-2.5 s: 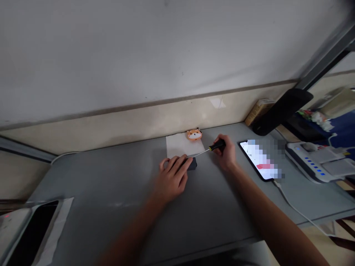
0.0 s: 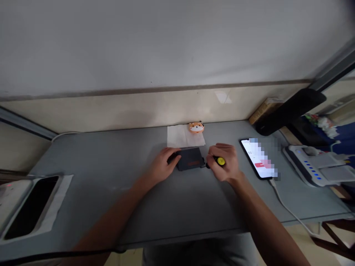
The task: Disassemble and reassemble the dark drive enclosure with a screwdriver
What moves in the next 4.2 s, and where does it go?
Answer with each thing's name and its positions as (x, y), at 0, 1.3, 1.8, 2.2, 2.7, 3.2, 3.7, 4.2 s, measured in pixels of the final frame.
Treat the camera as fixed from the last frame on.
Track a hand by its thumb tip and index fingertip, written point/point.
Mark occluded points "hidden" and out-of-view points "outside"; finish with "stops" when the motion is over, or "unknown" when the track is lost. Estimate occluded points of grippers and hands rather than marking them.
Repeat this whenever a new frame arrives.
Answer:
dark drive enclosure: (190, 159) (190, 157) (190, 158) (190, 158) (189, 159) (189, 158) (182, 173) (178, 172)
black and yellow screwdriver: (214, 162) (210, 155) (209, 157) (205, 154) (214, 147) (223, 140) (214, 151) (211, 157)
small black screw: hidden (187, 171) (182, 159) (179, 152) (176, 144) stops
left hand: (179, 155)/(181, 151) (183, 158)/(184, 162) (178, 165)/(183, 163) (179, 165)/(182, 164) (174, 146)/(176, 147) (179, 152)/(180, 149) (177, 157)/(187, 156) (181, 162)/(186, 159)
right hand: (207, 156)/(217, 165) (214, 143)/(211, 154) (209, 145)/(208, 156) (209, 142)/(206, 152) (223, 135)/(217, 143) (234, 131)/(228, 137) (219, 138)/(217, 147) (212, 144)/(214, 156)

